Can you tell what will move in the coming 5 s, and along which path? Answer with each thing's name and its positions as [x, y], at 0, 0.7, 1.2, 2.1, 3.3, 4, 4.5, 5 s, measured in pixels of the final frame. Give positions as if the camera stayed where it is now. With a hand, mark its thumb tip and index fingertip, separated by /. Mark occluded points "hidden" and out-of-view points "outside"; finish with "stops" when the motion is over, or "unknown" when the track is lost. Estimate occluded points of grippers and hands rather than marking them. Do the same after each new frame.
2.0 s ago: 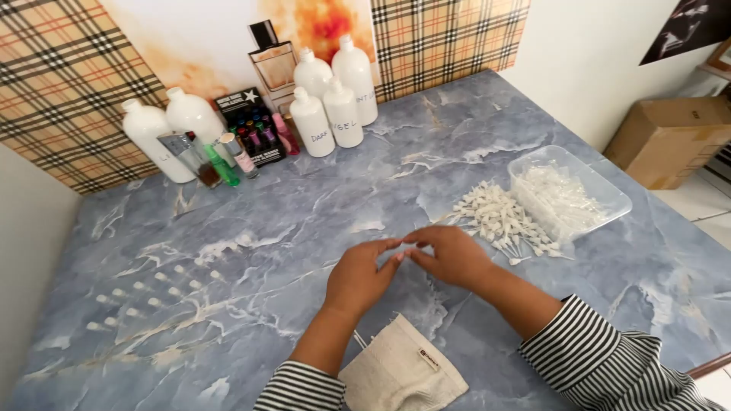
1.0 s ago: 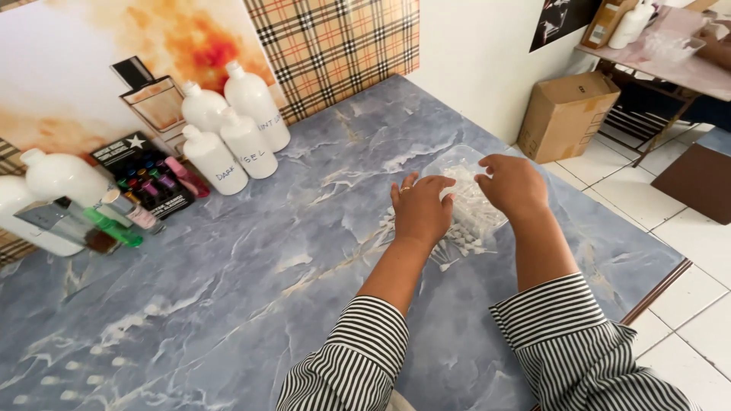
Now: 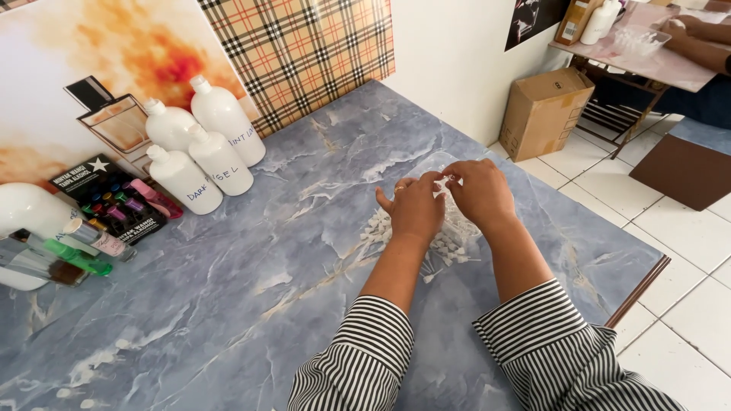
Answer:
small clear vial: [443, 180] [394, 199] [325, 279] [297, 292] [299, 295] stops
left hand: [442, 197]/[440, 181] [398, 210]/[394, 185] [335, 285]/[324, 256] [297, 303]/[285, 279] [309, 304]/[287, 284] [303, 304]/[279, 283] [293, 300]/[281, 286] [286, 302]/[287, 293]
right hand: [452, 182]/[449, 177] [396, 198]/[398, 191] [334, 276]/[336, 268] [311, 304]/[298, 270] [307, 300]/[304, 287] stops

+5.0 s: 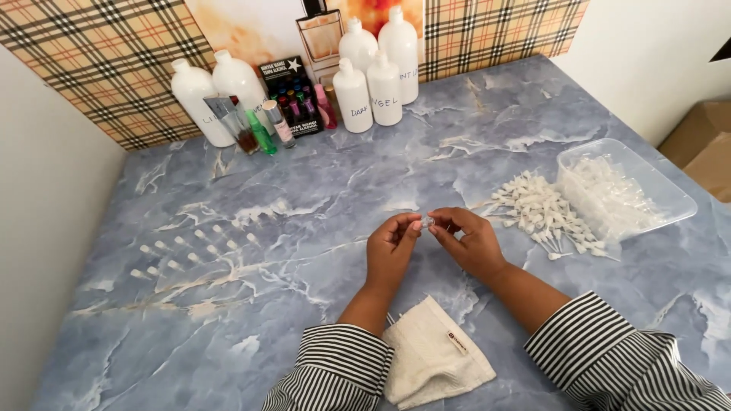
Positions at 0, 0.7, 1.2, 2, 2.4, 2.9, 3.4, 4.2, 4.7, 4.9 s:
left hand: [419, 221]/[420, 215] [424, 231]/[419, 217] [426, 232]/[419, 217] [426, 230]/[421, 218] [433, 234]/[428, 223] [436, 234]/[436, 226] [425, 233]/[413, 209] [419, 224]/[420, 210] [423, 227]/[416, 212] [423, 228]/[413, 209]

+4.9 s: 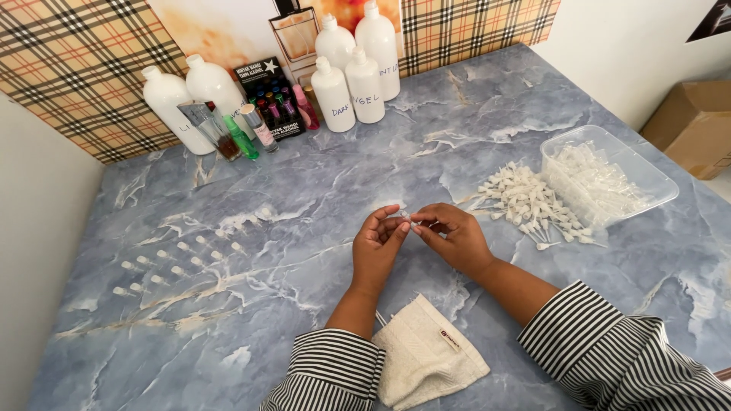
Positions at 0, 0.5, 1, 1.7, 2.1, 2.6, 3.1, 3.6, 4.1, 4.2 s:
cream cloth: [427, 353] [427, 353] [427, 353] [427, 353] [430, 365] [428, 362] [450, 273] [426, 234] [421, 245] [420, 244]
left hand: [409, 225]/[398, 207] [414, 228]/[407, 213] [412, 229]/[407, 214] [398, 220]/[393, 209] [398, 222]/[394, 210] [397, 220]/[393, 210] [396, 218]/[392, 208] [402, 221]/[396, 209] [407, 224]/[401, 212] [409, 224]/[403, 212]
right hand: [415, 228]/[414, 215] [417, 227]/[416, 219] [416, 226]/[416, 217] [414, 270]/[409, 256] [423, 341]/[423, 323] [416, 340]/[369, 326] [444, 238]/[431, 238] [428, 213]/[429, 192] [416, 222]/[414, 211] [416, 219]/[413, 210]

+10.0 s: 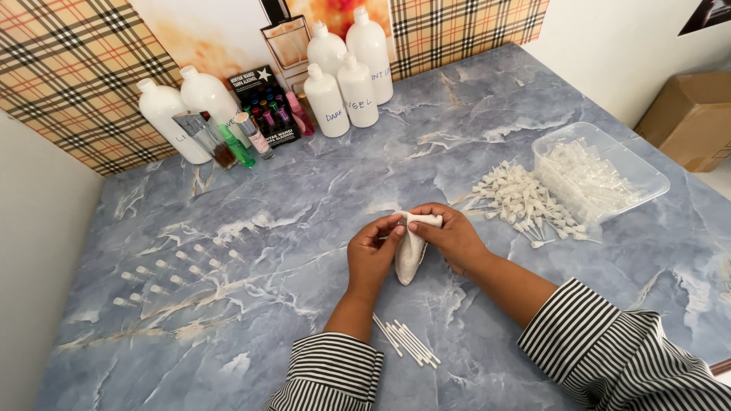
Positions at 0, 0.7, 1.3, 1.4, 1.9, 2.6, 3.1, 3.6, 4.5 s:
small clear vial: [401, 224] [402, 227] [402, 225] [403, 226] [404, 225] [403, 225] [403, 224] [416, 235] [415, 233]
left hand: [405, 229]/[400, 216] [405, 228]/[400, 221] [405, 228]/[399, 217] [407, 230]/[401, 219] [407, 228]/[403, 217] [406, 228]/[402, 217] [405, 228]/[402, 217] [421, 239]/[415, 230] [419, 237]/[415, 229]
right hand: [406, 226]/[408, 212] [408, 233]/[409, 219] [408, 229]/[410, 213] [406, 231]/[409, 215] [407, 227]/[410, 213] [410, 234]/[410, 217] [410, 232]/[409, 218] [427, 244]/[422, 230] [423, 244]/[423, 227]

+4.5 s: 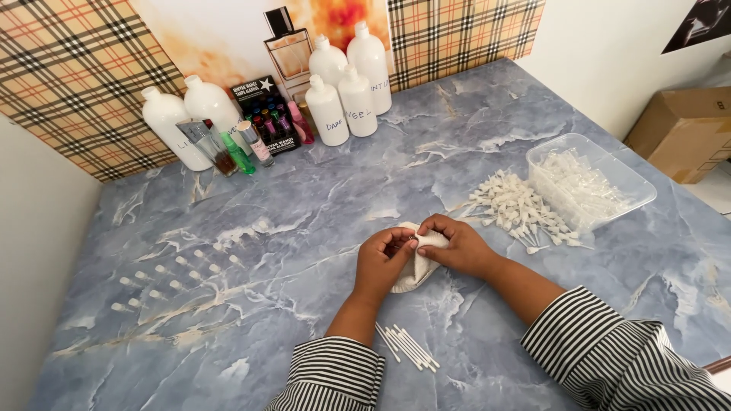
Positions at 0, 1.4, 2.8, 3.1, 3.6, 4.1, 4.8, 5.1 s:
small clear vial: [413, 239] [413, 235] [409, 234] [408, 234] [407, 237] [411, 238] [378, 236] [354, 257]
cream cloth: [419, 259] [420, 253] [417, 252] [416, 253] [416, 255] [420, 254] [387, 257] [366, 271]
left hand: [417, 243]/[413, 235] [414, 238]/[412, 227] [409, 238]/[410, 226] [409, 238]/[409, 227] [409, 240]/[409, 229] [414, 243]/[413, 231] [380, 241]/[380, 228] [355, 263]/[354, 250]
right hand: [421, 250]/[421, 233] [418, 236]/[420, 225] [421, 247]/[419, 234] [420, 247]/[418, 234] [418, 248]/[418, 236] [420, 248]/[421, 231] [386, 245]/[389, 230] [362, 262]/[363, 246]

